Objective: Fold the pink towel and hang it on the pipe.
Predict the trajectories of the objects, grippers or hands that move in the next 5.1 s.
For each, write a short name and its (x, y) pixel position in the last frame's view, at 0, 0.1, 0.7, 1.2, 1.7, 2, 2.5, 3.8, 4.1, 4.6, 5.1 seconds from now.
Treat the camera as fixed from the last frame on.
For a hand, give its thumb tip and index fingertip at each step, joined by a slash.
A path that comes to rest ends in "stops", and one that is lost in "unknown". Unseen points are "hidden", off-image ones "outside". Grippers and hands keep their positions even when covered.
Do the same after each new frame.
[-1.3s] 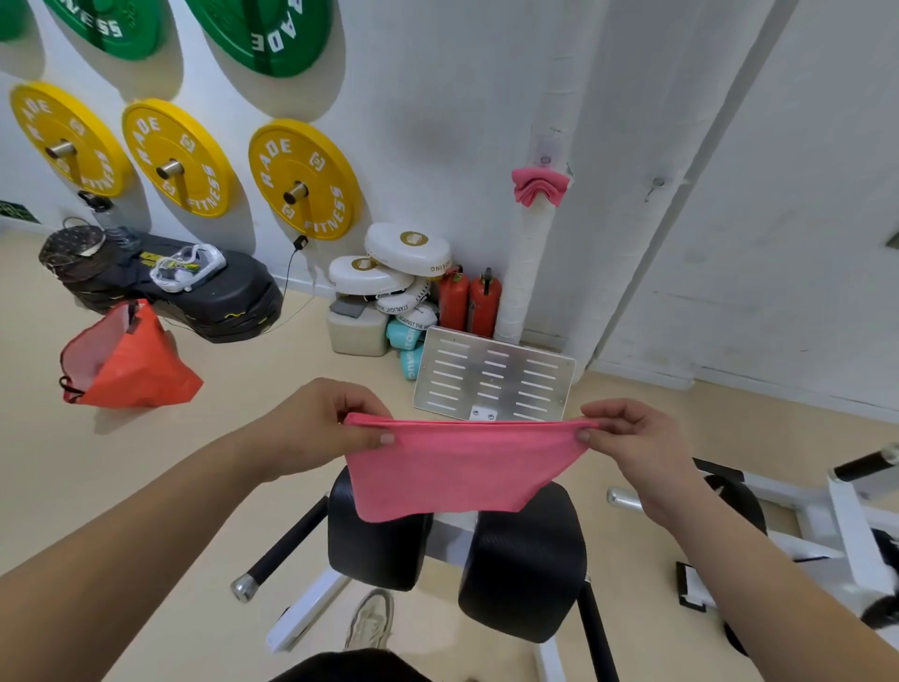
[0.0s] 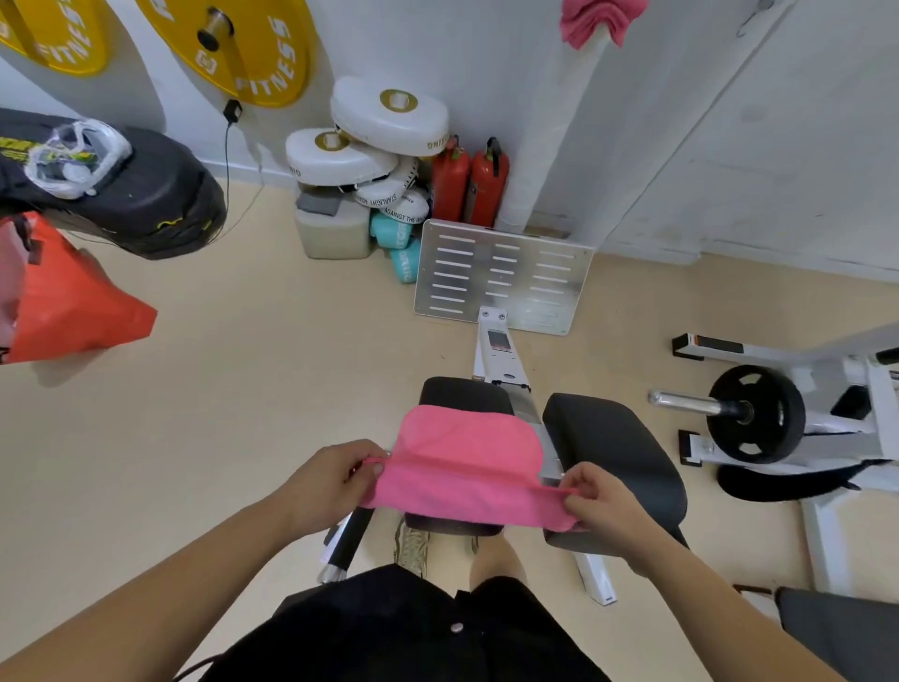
pink towel: (468, 471) (471, 460) (465, 448) (434, 439) (422, 436) (462, 429) (473, 425) (442, 437) (448, 436) (470, 438) (472, 450)
left hand: (372, 464)/(387, 476) (380, 429)/(396, 437) (407, 410)/(405, 438) (399, 428)/(386, 415) (360, 419)/(356, 410) (440, 410)/(449, 370) (475, 423)/(482, 396) (426, 447)/(413, 419) (444, 442)/(446, 415) (466, 449)/(471, 418) (439, 470)/(479, 391)
right hand: (580, 514)/(569, 504) (571, 474)/(560, 467) (522, 434)/(523, 413) (469, 464)/(463, 427) (459, 458)/(453, 425) (496, 444)/(485, 432) (496, 418)/(496, 421) (450, 463)/(450, 420) (447, 468)/(441, 420) (486, 431)/(486, 416) (488, 462)/(478, 380)

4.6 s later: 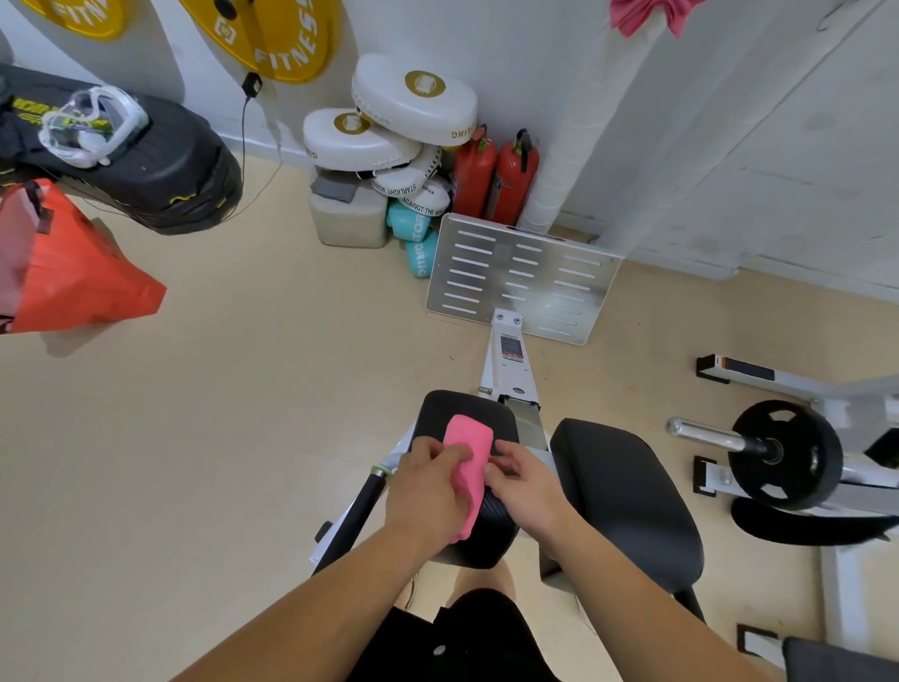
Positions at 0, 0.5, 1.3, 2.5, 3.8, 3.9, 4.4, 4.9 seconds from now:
pink towel: (468, 471) (466, 502) (467, 602) (175, 130) outside outside outside (816, 24)
left hand: (462, 485)/(471, 449) (426, 523)/(479, 437) outside/(428, 558) (85, 100)/(118, 89) outside outside outside (792, 15)/(796, 0)
right hand: (485, 465)/(488, 446) (482, 518)/(480, 417) (526, 617)/(540, 517) (225, 157)/(255, 141) outside outside outside (849, 19)/(829, 36)

